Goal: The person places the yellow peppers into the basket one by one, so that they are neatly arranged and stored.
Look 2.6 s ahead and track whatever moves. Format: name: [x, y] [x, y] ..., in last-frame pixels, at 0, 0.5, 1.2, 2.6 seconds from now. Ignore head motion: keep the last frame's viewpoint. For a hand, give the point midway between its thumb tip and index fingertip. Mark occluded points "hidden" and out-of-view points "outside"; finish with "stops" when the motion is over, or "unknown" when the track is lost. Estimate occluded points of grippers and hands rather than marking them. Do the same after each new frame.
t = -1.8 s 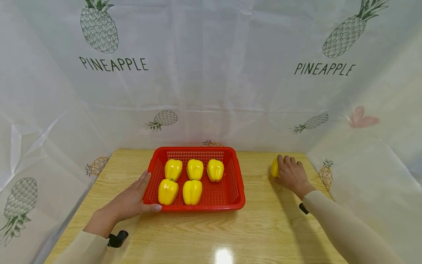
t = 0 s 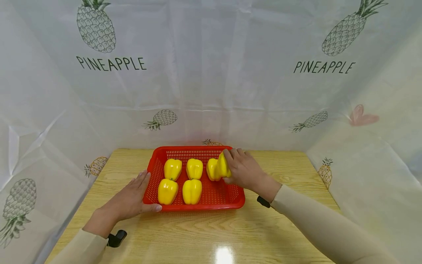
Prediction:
yellow bell pepper: [224, 165] [218, 175] [214, 184] [214, 190]
right hand: [225, 167] [218, 178] [213, 186] [211, 192]

